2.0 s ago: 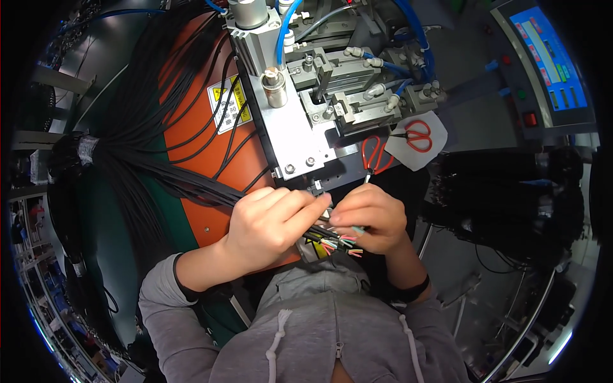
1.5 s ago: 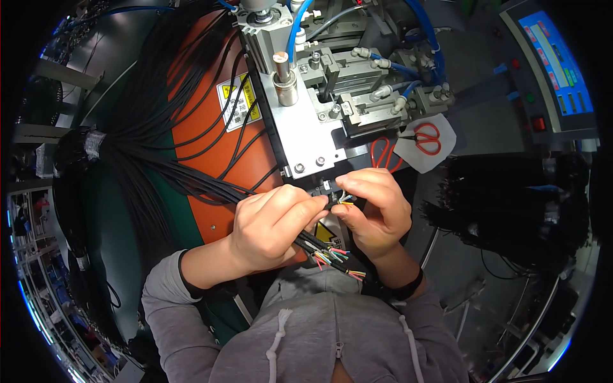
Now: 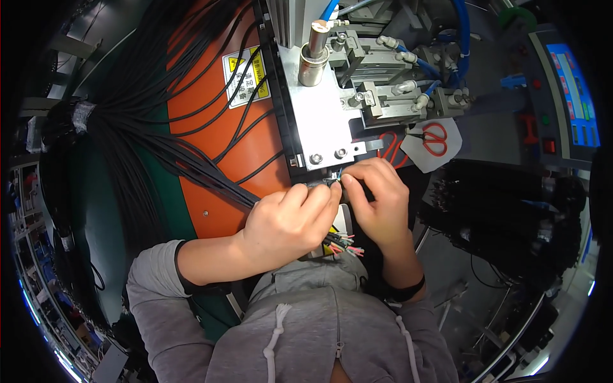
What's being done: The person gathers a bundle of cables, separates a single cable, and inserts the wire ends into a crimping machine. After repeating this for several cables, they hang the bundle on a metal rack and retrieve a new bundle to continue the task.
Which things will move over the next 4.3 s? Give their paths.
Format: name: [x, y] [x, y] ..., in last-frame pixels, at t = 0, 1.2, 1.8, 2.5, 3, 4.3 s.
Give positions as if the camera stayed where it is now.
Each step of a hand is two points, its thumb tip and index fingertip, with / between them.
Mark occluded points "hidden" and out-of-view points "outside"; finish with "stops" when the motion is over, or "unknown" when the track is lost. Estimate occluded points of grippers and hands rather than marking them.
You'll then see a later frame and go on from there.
black cable with colored wire ends: hidden [319, 219] [342, 204] [341, 198] [331, 191] [330, 180]
left hand: [314, 207]/[337, 185] [298, 201]/[302, 186] [320, 209]/[330, 188] [326, 206]/[328, 193] [322, 204]/[325, 194] [310, 198]/[326, 181]
right hand: [344, 178]/[350, 179] [339, 209]/[341, 201] [333, 215]/[354, 196] [336, 209]/[355, 195] [337, 188]/[356, 195] [339, 176]/[343, 174]

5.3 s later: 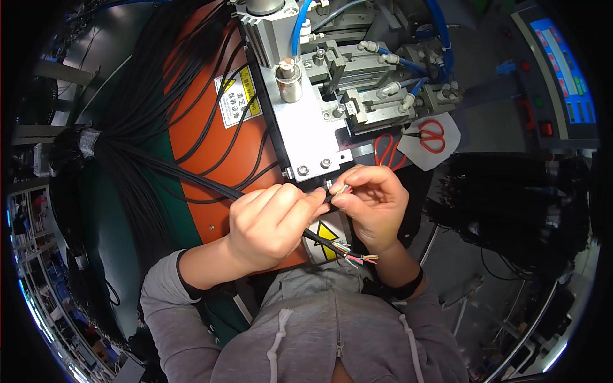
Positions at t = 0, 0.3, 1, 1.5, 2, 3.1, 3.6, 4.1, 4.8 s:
black cable with colored wire ends: [329, 197] [325, 196] [330, 188] [327, 185] [323, 186] hidden hidden hidden hidden
left hand: [318, 207]/[316, 193] [316, 208]/[313, 197] [311, 214]/[331, 193] [313, 207]/[327, 188] [305, 210]/[315, 193] [316, 212]/[320, 199] [313, 209]/[315, 202] [311, 213]/[318, 203] [314, 215]/[327, 206]
right hand: [329, 207]/[346, 180] [327, 198]/[338, 190] [341, 184]/[348, 186] [339, 181]/[344, 181] [337, 181]/[342, 176] [333, 211]/[360, 195] [328, 207]/[340, 195] [338, 205]/[349, 201] [347, 210]/[352, 209]

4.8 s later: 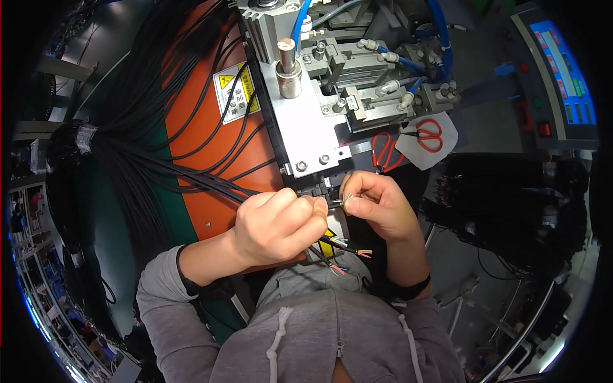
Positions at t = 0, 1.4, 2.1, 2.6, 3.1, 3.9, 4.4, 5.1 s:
black cable with colored wire ends: [333, 204] [320, 183] hidden hidden hidden hidden hidden hidden
black cable with colored wire ends: hidden hidden [356, 250] [353, 251] [353, 241] [348, 242] [352, 232] [350, 228]
black cable with colored wire ends: hidden hidden [308, 268] [314, 266] [317, 260] [326, 258] stops
left hand: [312, 212]/[324, 203] [297, 209]/[305, 194] [314, 204]/[317, 189] [309, 203]/[314, 195] [309, 207]/[318, 193] [310, 210]/[329, 186] [311, 203]/[324, 186] [296, 204]/[294, 191]
right hand: [345, 208]/[350, 207] [335, 179]/[342, 174] [331, 196]/[341, 187] [332, 191]/[344, 186] [339, 193]/[348, 192] [338, 181]/[341, 181] [336, 179]/[337, 182] [349, 182]/[357, 173]

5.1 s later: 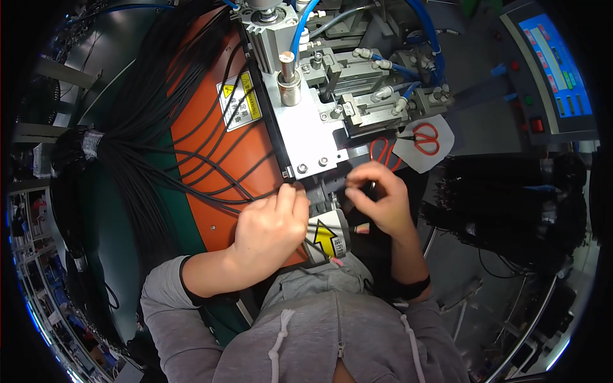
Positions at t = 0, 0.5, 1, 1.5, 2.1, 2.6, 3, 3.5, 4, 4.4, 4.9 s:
bundle of black cables: [169, 180] [166, 171] [166, 165] [163, 166] stops
black cable with colored wire ends: [351, 229] [334, 205] [323, 200] [322, 197] [329, 196] [332, 197] [327, 186] [326, 187] [327, 185] [324, 182] [320, 188]
black cable with colored wire ends: [329, 257] [321, 267] [322, 269] [322, 262] [330, 263] [330, 263] [334, 258] [337, 253] [337, 252] [339, 246] [332, 258]
left hand: [298, 207]/[296, 194] [325, 218]/[325, 204] [314, 213]/[314, 207] [310, 215]/[316, 203] [316, 223]/[334, 204] [317, 220]/[336, 201] [315, 206]/[327, 189] [313, 204]/[326, 189] [313, 205]/[324, 190] [313, 203]/[323, 188] [296, 211]/[303, 196]
right hand: [349, 185]/[356, 177] [334, 210]/[351, 195] [333, 200]/[342, 197] [334, 194]/[342, 194] [342, 197]/[347, 193] [342, 192]/[350, 193] [338, 185]/[343, 188] [337, 185]/[343, 184] [334, 188]/[337, 179] [335, 182]/[339, 180] [339, 186]/[346, 179]

